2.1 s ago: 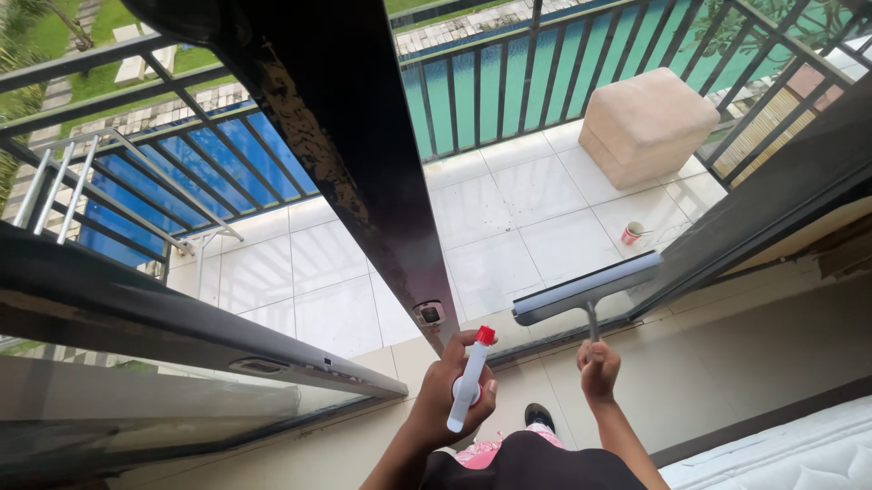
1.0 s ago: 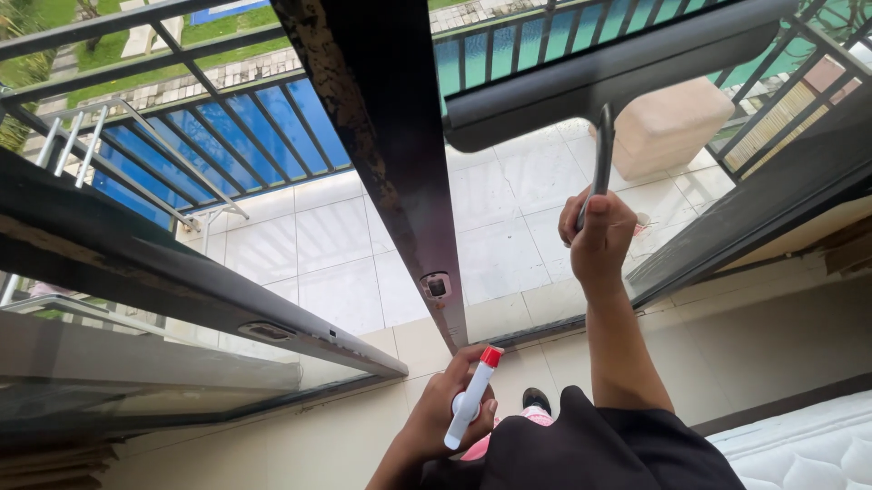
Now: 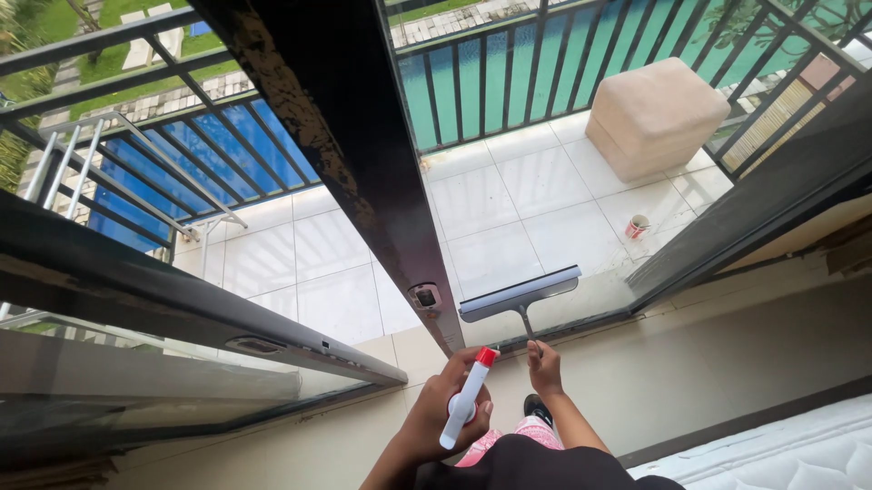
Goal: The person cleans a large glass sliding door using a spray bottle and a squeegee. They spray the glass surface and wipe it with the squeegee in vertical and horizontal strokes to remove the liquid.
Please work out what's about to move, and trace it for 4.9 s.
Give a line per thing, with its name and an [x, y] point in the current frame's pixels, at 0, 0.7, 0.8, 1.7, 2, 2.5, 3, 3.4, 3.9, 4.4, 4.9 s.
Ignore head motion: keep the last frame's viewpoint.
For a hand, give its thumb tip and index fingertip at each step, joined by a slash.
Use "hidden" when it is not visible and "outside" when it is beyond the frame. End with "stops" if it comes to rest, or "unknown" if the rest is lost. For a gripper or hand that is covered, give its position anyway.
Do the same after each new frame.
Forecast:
spray bottle with white head and red nozzle: [462, 404] [473, 382] [474, 382] [471, 403] [470, 407] [462, 404] [474, 389] [484, 387] [556, 354] [627, 335] [621, 349]
grey squeegee: [520, 298] [525, 299] [526, 299] [602, 243] [636, 89] [620, 46] [560, 264] [549, 279] [631, 281] [721, 263] outside
left hand: [487, 407]/[488, 355] [498, 384]/[497, 341] [500, 385]/[499, 334] [492, 405]/[502, 356] [492, 411]/[506, 358] [484, 407]/[498, 354] [495, 394]/[510, 349] [503, 392]/[522, 346] [579, 358]/[589, 315] [650, 335]/[654, 291] [644, 348]/[645, 299]
right hand: [528, 342]/[534, 362] [533, 344]/[539, 366] [533, 344]/[538, 365] [599, 307]/[581, 323] [625, 215]/[596, 235] [616, 183]/[583, 214] [564, 319]/[551, 338] [563, 333]/[556, 355] [639, 337]/[623, 359] [732, 319]/[709, 344] [866, 199]/[788, 219]

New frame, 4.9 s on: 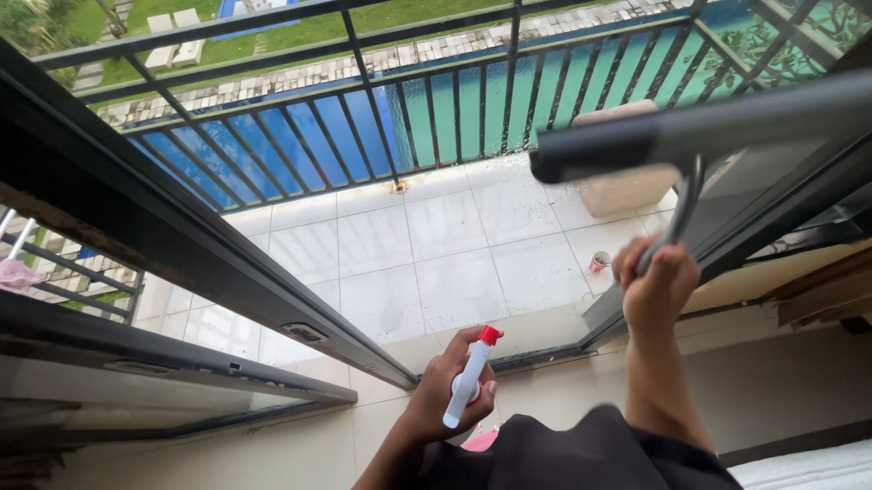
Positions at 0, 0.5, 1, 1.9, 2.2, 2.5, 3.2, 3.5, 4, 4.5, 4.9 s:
spray bottle with white head and red nozzle: [466, 385] [405, 388] [400, 371] [531, 347] [605, 327] [634, 322] [601, 340] [577, 348] [555, 337] [569, 333] [580, 332]
grey squeegee: [702, 139] [575, 51] [523, 231] [592, 308] [650, 297] [677, 298] [787, 219] [850, 47] outside [686, 188] [604, 275]
left hand: [489, 386]/[496, 337] [430, 388]/[440, 340] [421, 377]/[436, 332] [555, 355]/[569, 307] [632, 337]/[638, 289] [658, 329]/[665, 290] [626, 345]/[627, 296] [601, 353]/[608, 306] [578, 344]/[591, 300] [589, 342]/[611, 302] [601, 342]/[625, 303]
right hand: [671, 258]/[631, 270] [562, 193]/[536, 227] [524, 294]/[511, 316] [593, 369]/[608, 393] [648, 365]/[652, 365] [677, 363]/[680, 364] [764, 304]/[744, 320] [816, 184]/[758, 209] outside/[776, 141] [682, 261]/[649, 285] [618, 323]/[618, 349]

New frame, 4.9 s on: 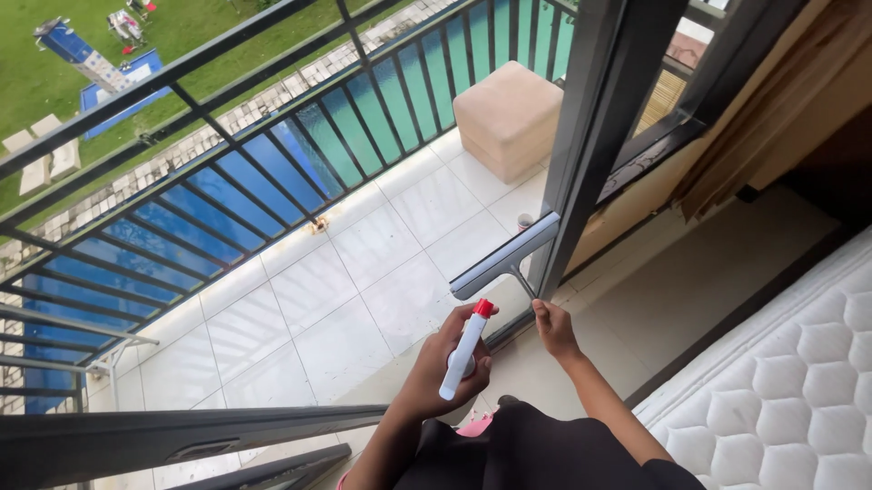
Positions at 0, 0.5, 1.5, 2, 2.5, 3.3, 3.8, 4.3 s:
spray bottle with white head and red nozzle: [461, 359] [460, 367] [455, 361] [453, 380] [498, 399] [481, 432] [400, 480] outside
grey squeegee: [508, 260] [556, 29] [523, 233] [524, 269] [601, 32] [493, 158] [481, 279] [257, 199]
left hand: [483, 361]/[494, 312] [487, 367]/[495, 319] [479, 364]/[485, 317] [479, 378]/[480, 330] [519, 396]/[505, 346] [503, 424]/[481, 373] [423, 472]/[405, 419] outside/[309, 478]
right hand: [536, 302]/[547, 325] [612, 141]/[586, 176] [539, 276]/[532, 299] [555, 307]/[554, 332] [616, 173]/[603, 176] [512, 243]/[507, 268] [508, 331]/[509, 360] [314, 346]/[317, 334]

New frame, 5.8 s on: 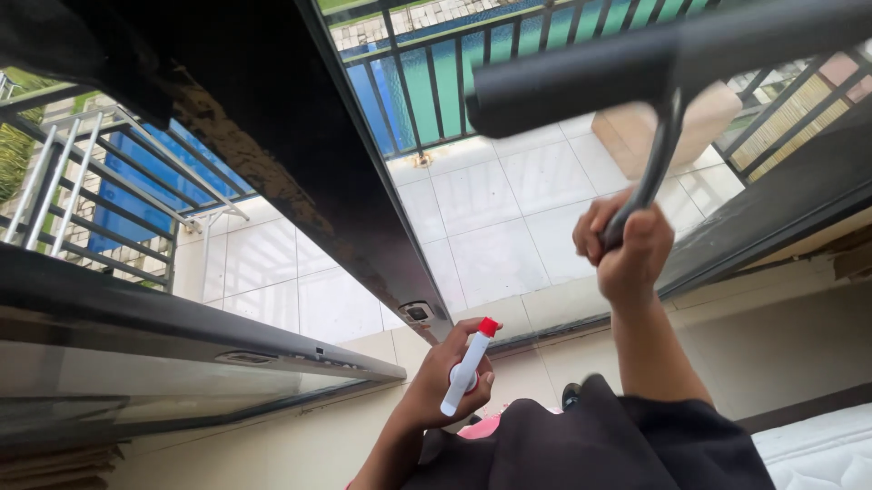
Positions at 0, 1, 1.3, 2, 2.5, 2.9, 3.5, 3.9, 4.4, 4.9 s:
spray bottle with white head and red nozzle: [463, 374] [455, 378] [452, 382] [445, 391] [446, 395] [451, 384] [516, 348] [613, 337] [713, 326] [745, 302]
grey squeegee: [677, 65] [558, 208] [537, 249] [561, 269] [638, 98] [593, 208] [637, 222] [745, 84] [633, 243] [820, 116]
left hand: [488, 378]/[496, 331] [478, 383]/[485, 335] [477, 383]/[482, 338] [469, 393]/[472, 339] [472, 395]/[475, 347] [478, 385]/[485, 337] [547, 353]/[555, 310] [644, 345]/[653, 305] [746, 329]/[749, 286] [774, 310]/[790, 272]
right hand: [639, 217]/[600, 229] [545, 288]/[528, 294] [538, 304]/[524, 313] [569, 325]/[561, 343] [628, 224]/[598, 240] [589, 281]/[568, 294] [658, 295]/[641, 316] [769, 186]/[728, 211] [663, 288]/[668, 298] [856, 205]/[806, 227]

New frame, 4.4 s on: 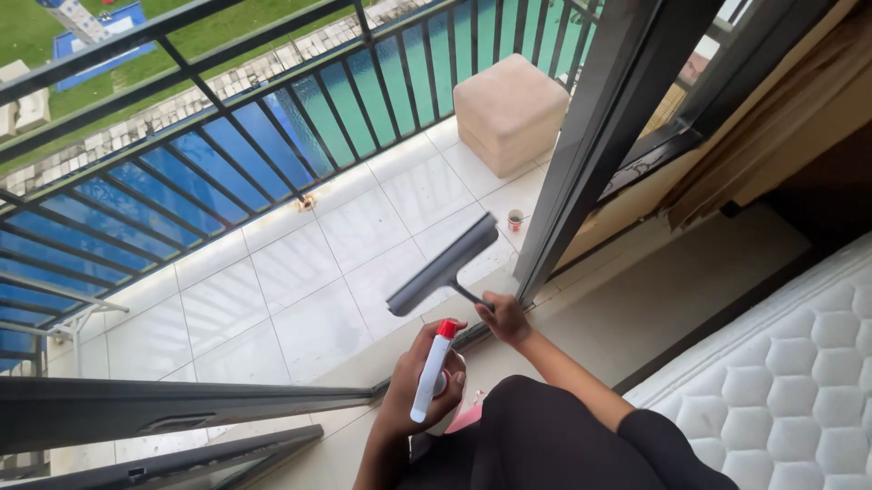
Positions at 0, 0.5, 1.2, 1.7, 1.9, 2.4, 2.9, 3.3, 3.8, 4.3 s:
spray bottle with white head and red nozzle: [431, 380] [459, 345] [469, 306] [514, 292] [557, 278] [682, 222] [725, 146] [687, 101] [673, 105] [717, 120]
grey squeegee: [444, 268] [512, 137] [520, 226] [588, 281] [631, 268] [667, 228] [688, 208] [710, 175] [759, 87] outside
left hand: [461, 374]/[463, 327] [486, 346]/[497, 303] [494, 314]/[507, 275] [535, 301]/[555, 266] [576, 288]/[596, 251] [718, 225]/[724, 190] [757, 145]/[758, 100] [718, 99]/[714, 64] [699, 98]/[688, 68] [738, 112]/[721, 73]
right hand: [475, 307]/[491, 312] [555, 217]/[543, 236] [540, 271]/[531, 291] [600, 332]/[590, 356] [634, 320]/[624, 341] [686, 292]/[699, 301] [688, 274]/[697, 278] [711, 237]/[716, 249] [765, 150]/[771, 167] outside

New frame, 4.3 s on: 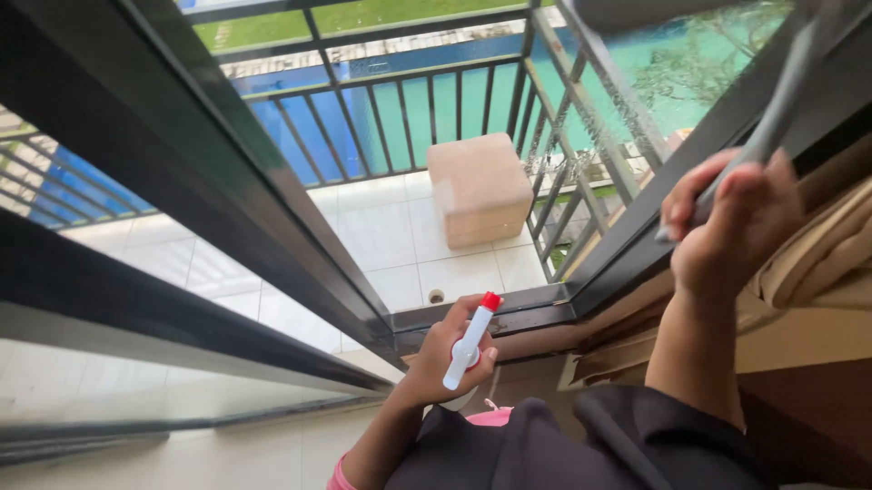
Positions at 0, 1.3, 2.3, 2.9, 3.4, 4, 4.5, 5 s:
spray bottle with white head and red nozzle: [466, 351] [472, 359] [468, 360] [468, 362] [467, 368] [467, 350] [432, 371] [385, 386]
grey squeegee: [811, 16] [581, 208] [539, 286] [585, 101] [530, 242] [541, 288] [573, 267] [668, 112]
left hand: [492, 351]/[495, 301] [501, 360]/[507, 314] [493, 362]/[499, 318] [496, 365]/[504, 321] [491, 372]/[498, 325] [495, 341]/[482, 296] [459, 362]/[449, 325] [413, 386]/[417, 335]
right hand: [752, 174]/[703, 188] [587, 290]/[570, 303] [550, 339]/[552, 364] [588, 209]/[570, 236] [535, 289]/[534, 308] [558, 337]/[560, 363] [581, 330]/[567, 351] [622, 245]/[594, 244]

